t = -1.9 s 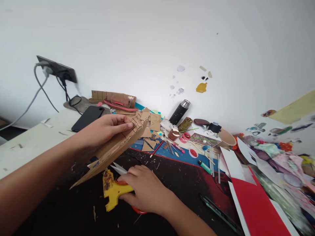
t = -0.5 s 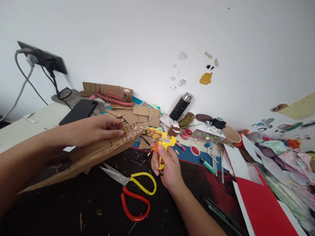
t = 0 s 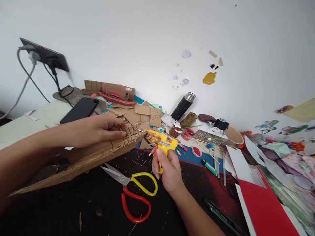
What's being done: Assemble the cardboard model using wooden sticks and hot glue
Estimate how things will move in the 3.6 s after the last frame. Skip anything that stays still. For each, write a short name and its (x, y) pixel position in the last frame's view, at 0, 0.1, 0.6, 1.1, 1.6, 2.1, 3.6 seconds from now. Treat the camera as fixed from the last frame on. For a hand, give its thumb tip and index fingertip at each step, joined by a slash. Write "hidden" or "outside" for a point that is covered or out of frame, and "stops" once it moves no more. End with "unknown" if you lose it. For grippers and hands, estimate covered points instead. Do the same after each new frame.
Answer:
cardboard boat hull: (84, 161) (84, 161) (84, 164) (83, 166) stops
right hand: (158, 146)/(151, 154) (158, 147)/(151, 155) (157, 147)/(152, 156) (157, 148)/(152, 157) (157, 147)/(152, 158) (157, 147)/(153, 157) (157, 148)/(155, 169)

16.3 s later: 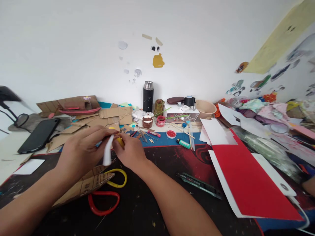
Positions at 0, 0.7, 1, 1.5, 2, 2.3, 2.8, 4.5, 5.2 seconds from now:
yellow hot glue gun: (116, 133) (115, 129) (112, 131) (113, 131) (114, 130) (115, 134) (123, 130) (112, 140) (111, 145)
cardboard boat hull: (81, 187) (81, 187) (81, 187) (81, 187) (81, 187) (81, 187) (81, 187) hidden (54, 199)
long translucent glue stick: (108, 150) (152, 130) (150, 129) (153, 133) (156, 134) (158, 148) (158, 142) (144, 142) (139, 138)
left hand: (112, 135)/(116, 134) (105, 145)/(109, 146) (112, 153)/(118, 151) (113, 163)/(120, 148) unknown
right hand: (110, 140)/(113, 137) (116, 129)/(111, 140) (111, 132)/(112, 144) (111, 132)/(111, 143) (110, 133)/(110, 143) (102, 137)/(104, 149) (113, 129)/(111, 139) (101, 141)/(107, 157) (100, 146)/(105, 163)

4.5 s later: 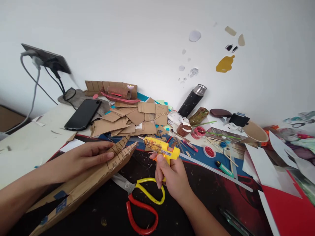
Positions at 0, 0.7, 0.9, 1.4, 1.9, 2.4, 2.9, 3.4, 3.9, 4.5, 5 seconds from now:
yellow hot glue gun: (163, 149) (158, 153) (157, 153) (157, 154) (157, 153) (158, 153) (158, 153) (159, 153) stops
long translucent glue stick: (214, 172) (202, 161) stops
right hand: (159, 151)/(152, 165) (152, 153)/(147, 169) (152, 154)/(147, 171) (151, 154)/(148, 172) (151, 154)/(148, 171) (152, 153)/(148, 171) (152, 153)/(149, 171) (153, 152)/(150, 171) (154, 152)/(150, 170) stops

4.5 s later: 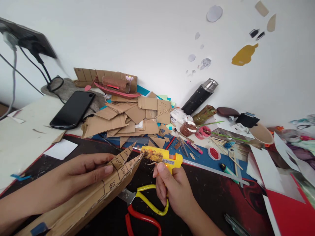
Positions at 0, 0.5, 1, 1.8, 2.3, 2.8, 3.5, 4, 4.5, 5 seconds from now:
yellow hot glue gun: (164, 158) (164, 157) (165, 157) (166, 157) (166, 156) (167, 155) (160, 161) (159, 160) (144, 171) (109, 191)
cardboard boat hull: (85, 199) (84, 199) (84, 199) (85, 200) (85, 200) (86, 201) (82, 201) (81, 200) (79, 187) (76, 174)
long translucent glue stick: (216, 172) (216, 172) (216, 172) (217, 172) (217, 173) (218, 173) (207, 168) (208, 168) (188, 223) outside
left hand: (117, 168)/(130, 161) (117, 168)/(131, 162) (117, 166)/(130, 160) (115, 171)/(126, 162) (114, 172)/(125, 163) (113, 173)/(123, 163) (119, 167)/(128, 164) (116, 163)/(128, 161) unknown
right hand: (159, 160)/(153, 179) (160, 159)/(153, 178) (161, 159)/(154, 176) (162, 158)/(154, 176) (163, 157)/(155, 175) (162, 156)/(155, 174) (156, 163)/(150, 181) (155, 162)/(149, 179) (137, 181)/(140, 172) (109, 204)/(115, 179)

